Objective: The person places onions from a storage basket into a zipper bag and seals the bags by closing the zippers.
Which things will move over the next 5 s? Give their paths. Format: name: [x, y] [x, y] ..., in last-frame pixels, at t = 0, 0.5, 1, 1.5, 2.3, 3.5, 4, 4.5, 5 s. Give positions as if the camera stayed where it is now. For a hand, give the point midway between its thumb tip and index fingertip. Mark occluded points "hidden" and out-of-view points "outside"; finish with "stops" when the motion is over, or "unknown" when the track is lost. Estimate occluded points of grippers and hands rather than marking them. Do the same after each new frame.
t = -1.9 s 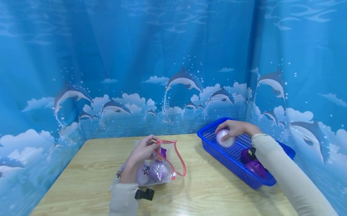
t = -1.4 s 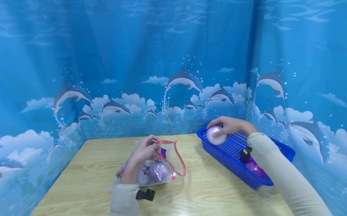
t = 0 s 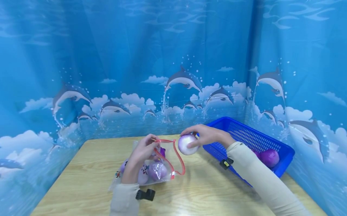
pale purple onion: [188, 144] [182, 147] [179, 147] [175, 149] [175, 154] [167, 162] stops
right hand: [183, 142] [178, 144] [176, 145] [173, 147] [176, 150] [172, 161] [173, 150] [176, 149] [180, 147]

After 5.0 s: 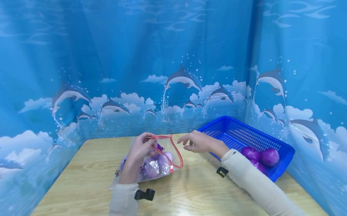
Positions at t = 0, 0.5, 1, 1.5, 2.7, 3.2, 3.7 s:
left hand: [155, 139] [155, 139] [156, 139] [157, 140] [160, 143] stops
right hand: [180, 147] [194, 145] [203, 144] [211, 143] [237, 148] [240, 151] [242, 152]

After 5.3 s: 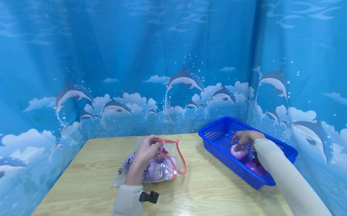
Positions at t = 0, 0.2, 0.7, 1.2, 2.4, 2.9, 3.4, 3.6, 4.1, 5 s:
purple onion: [239, 151] [240, 152] [240, 153] [239, 151] [217, 134] [204, 139] [194, 142] [191, 142] [184, 148] [174, 149]
right hand: [234, 147] [235, 148] [234, 149] [233, 148] [211, 131] [198, 135] [189, 137] [186, 139] [182, 144] [173, 146]

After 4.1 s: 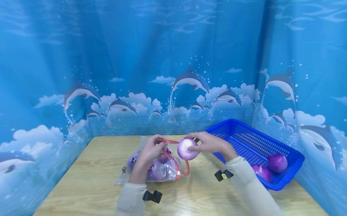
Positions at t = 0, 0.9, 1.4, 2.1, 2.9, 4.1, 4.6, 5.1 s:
purple onion: [188, 149] [178, 150] [175, 149] [169, 148] [158, 157] hidden hidden hidden
left hand: [166, 142] [166, 142] [165, 141] [164, 140] [162, 139] stops
right hand: [186, 144] [177, 146] [177, 146] [173, 149] [168, 155] [164, 153] [165, 152] [172, 150]

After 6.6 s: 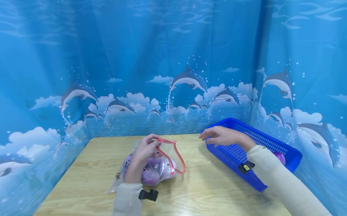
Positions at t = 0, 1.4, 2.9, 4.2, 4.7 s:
purple onion: [279, 158] [279, 158] [260, 158] [236, 139] [225, 139]
right hand: [202, 140] [252, 145] [255, 153] [232, 135] [220, 134]

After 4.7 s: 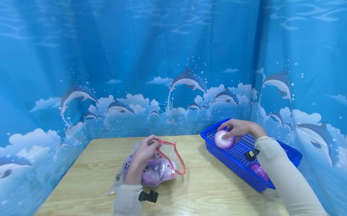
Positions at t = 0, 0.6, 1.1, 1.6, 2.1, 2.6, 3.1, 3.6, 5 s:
purple onion: [224, 139] [211, 142] [203, 144] [195, 147] [188, 149] [183, 151] [179, 153] [177, 154] [167, 150]
right hand: [220, 135] [206, 138] [199, 141] [190, 143] [184, 145] [179, 148] [175, 149] [174, 151] [169, 149]

